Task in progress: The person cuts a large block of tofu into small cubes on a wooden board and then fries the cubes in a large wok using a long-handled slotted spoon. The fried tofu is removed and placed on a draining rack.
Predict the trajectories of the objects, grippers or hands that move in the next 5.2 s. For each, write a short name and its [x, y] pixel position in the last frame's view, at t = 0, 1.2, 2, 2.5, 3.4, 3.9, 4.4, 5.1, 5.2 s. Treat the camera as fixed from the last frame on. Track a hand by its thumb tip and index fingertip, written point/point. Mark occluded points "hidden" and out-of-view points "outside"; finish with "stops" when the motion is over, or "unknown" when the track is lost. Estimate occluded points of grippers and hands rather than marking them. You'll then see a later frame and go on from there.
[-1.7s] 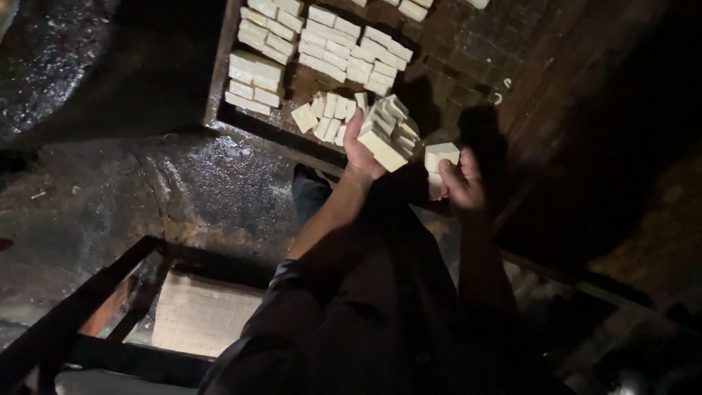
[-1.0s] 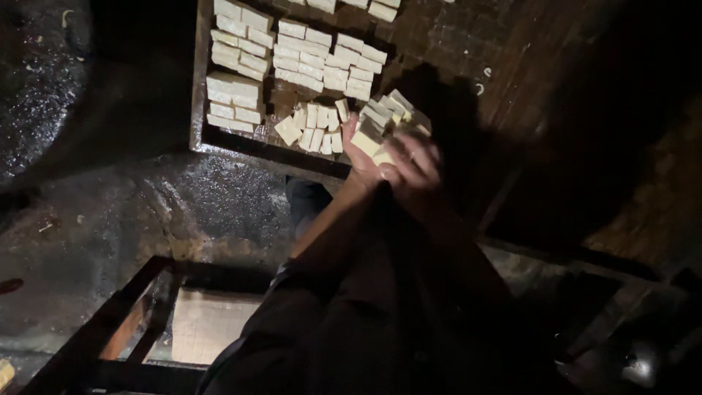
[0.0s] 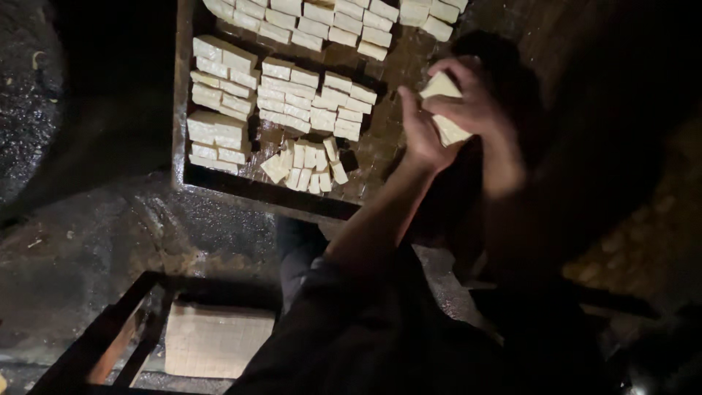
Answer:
stack of white tofu slices: [444, 108] [417, 65] [423, 62] [435, 66] [442, 89] outside stops
left hand: [402, 92]/[450, 77] [408, 81]/[416, 59] [414, 75]/[392, 65] [427, 78]/[397, 64] [468, 46]/[451, 30] [302, 176]/[279, 152] [175, 262]/[187, 257] [155, 289]/[172, 279] [148, 286]/[165, 278]
right hand: [428, 110]/[429, 79] [399, 77]/[416, 43] [428, 49]/[451, 17] [470, 52]/[475, 30] [455, 114]/[476, 97] [372, 176]/[369, 174] [340, 199]/[338, 181] [203, 187]/[204, 171] [186, 176]/[206, 169]

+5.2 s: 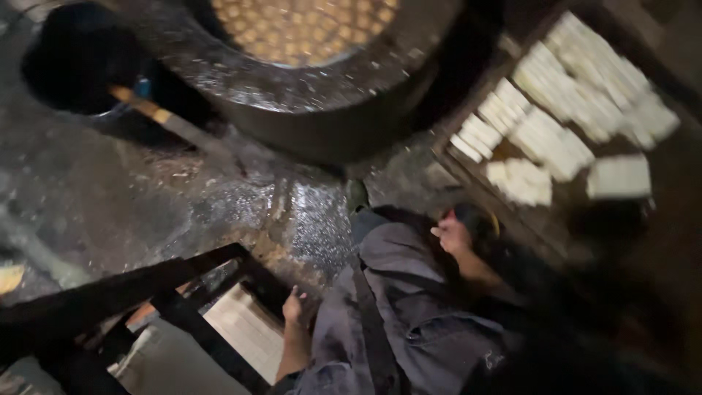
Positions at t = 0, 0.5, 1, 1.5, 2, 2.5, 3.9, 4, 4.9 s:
long-handled slotted spoon: [140, 104] [140, 104] [120, 99] [91, 13] outside outside outside outside outside
left hand: [294, 282]/[302, 286] [217, 197]/[223, 201] [183, 129]/[197, 131] [190, 74]/[191, 86] [287, 85]/[286, 91] [305, 60]/[309, 57] [267, 68]/[269, 77] [278, 72]/[281, 83] [309, 95]/[308, 105]
right hand: [430, 220]/[441, 224] [321, 154]/[322, 152] [205, 136]/[215, 144] [205, 111]/[208, 89] [290, 133]/[287, 94] [300, 93]/[313, 63] [263, 100]/[273, 78] [273, 103]/[286, 80] [290, 116]/[313, 96]

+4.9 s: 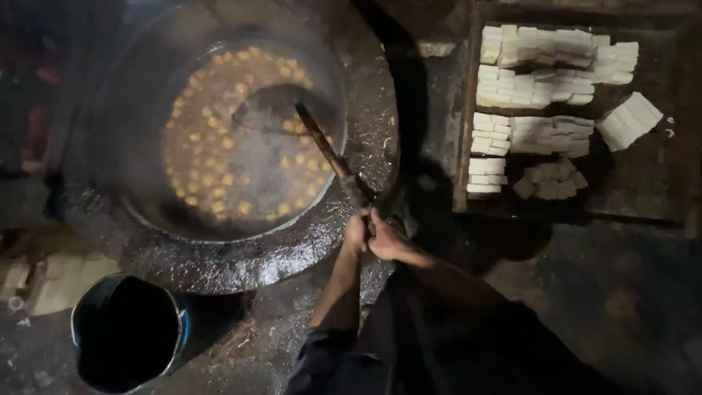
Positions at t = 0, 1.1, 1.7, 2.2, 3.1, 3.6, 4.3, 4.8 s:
long-handled slotted spoon: [315, 133] [304, 142] [346, 38] [352, 93] [292, 161] [314, 114] [387, 109] [382, 124]
left hand: [366, 207]/[371, 216] [380, 177]/[386, 180] [407, 107]/[410, 104] [406, 149]/[411, 154] [370, 196]/[380, 203] [366, 167]/[375, 172] [429, 184]/[433, 184] [464, 187]/[460, 193]
right hand: [367, 241]/[373, 208] [397, 210]/[383, 181] [418, 136]/[415, 101] [412, 182]/[402, 165] [393, 226]/[379, 199] [387, 198]/[380, 165] [432, 217]/[425, 183] [476, 228]/[457, 190]

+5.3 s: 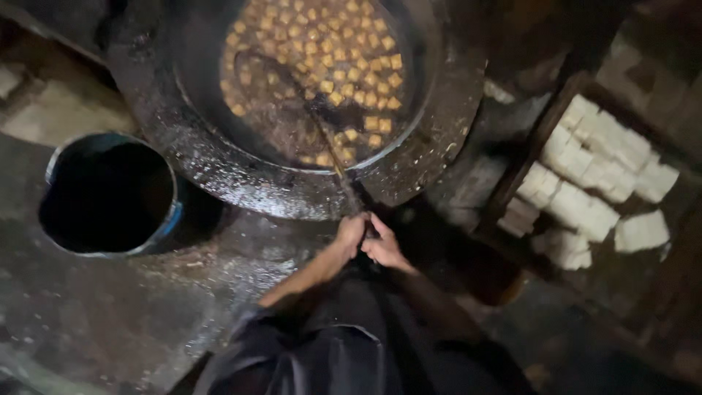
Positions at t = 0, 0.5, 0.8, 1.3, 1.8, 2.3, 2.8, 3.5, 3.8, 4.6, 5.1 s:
long-handled slotted spoon: [322, 132] [358, 83] [374, 123] [310, 147] [309, 121] [380, 119] [300, 119] [339, 101] [394, 97] [305, 127] [304, 113]
left hand: [367, 214]/[371, 222] [384, 176]/[388, 179] [392, 202]/[392, 212] [342, 231]/[340, 233] [350, 215]/[354, 213] [390, 197]/[392, 206] [330, 209]/[330, 215] [368, 187]/[369, 186] [398, 172]/[396, 181] [325, 201]/[326, 205] [343, 210]/[348, 207]
right hand: [365, 247]/[367, 214] [376, 207]/[390, 174] [380, 230]/[381, 208] [334, 260]/[334, 251] [346, 251]/[351, 209] [377, 224]/[377, 210] [320, 242]/[318, 222] [359, 224]/[374, 187] [380, 193]/[387, 175] [313, 235]/[314, 205] [340, 246]/[345, 204]

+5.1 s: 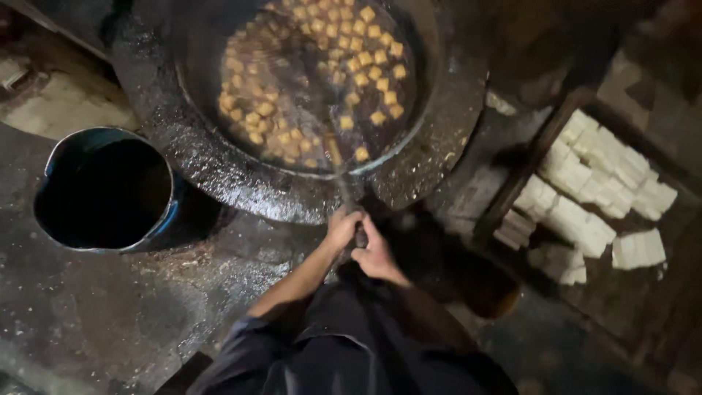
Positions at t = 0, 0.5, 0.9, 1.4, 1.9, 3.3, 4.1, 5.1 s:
long-handled slotted spoon: [326, 118] [410, 112] [364, 135] [296, 160] [404, 108] [318, 138] [381, 138] [354, 122]
left hand: [360, 215]/[365, 213] [418, 189]/[420, 199] [384, 211]/[381, 223] [336, 250]/[339, 248] [405, 207]/[407, 205] [359, 236]/[360, 237] [398, 205]/[398, 218] [383, 209]/[382, 212]
right hand: [357, 251]/[364, 210] [403, 217]/[405, 201] [374, 239]/[372, 227] [332, 294]/[336, 252] [392, 243]/[410, 207] [353, 277]/[364, 232] [388, 232]/[387, 220] [374, 249]/[385, 209]

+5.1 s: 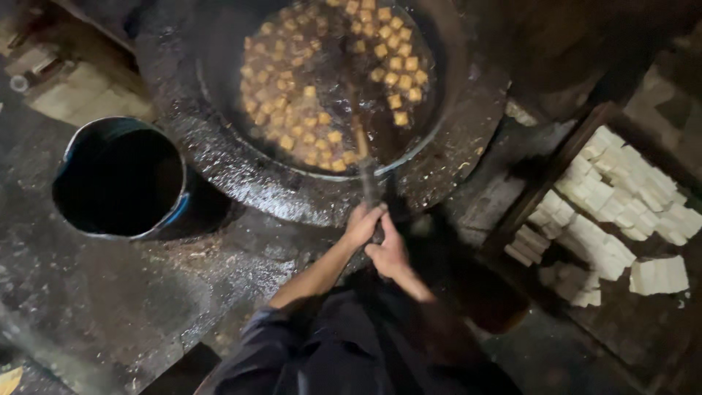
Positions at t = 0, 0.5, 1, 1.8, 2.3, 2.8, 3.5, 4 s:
long-handled slotted spoon: [356, 118] [416, 123] [337, 141] [403, 120] [397, 135] [347, 149] [451, 124] [399, 145]
left hand: [381, 207]/[381, 210] [425, 191]/[427, 201] [362, 215]/[365, 222] [418, 213]/[419, 216] [410, 210]/[412, 220] [364, 229]/[366, 237] [447, 197]/[444, 200] [408, 223]/[407, 233]
right hand: [369, 246]/[383, 206] [411, 217]/[413, 202] [353, 251]/[349, 225] [402, 249]/[417, 211] [398, 240]/[398, 224] [355, 266]/[354, 233] [427, 229]/[445, 196] [396, 245]/[394, 238]

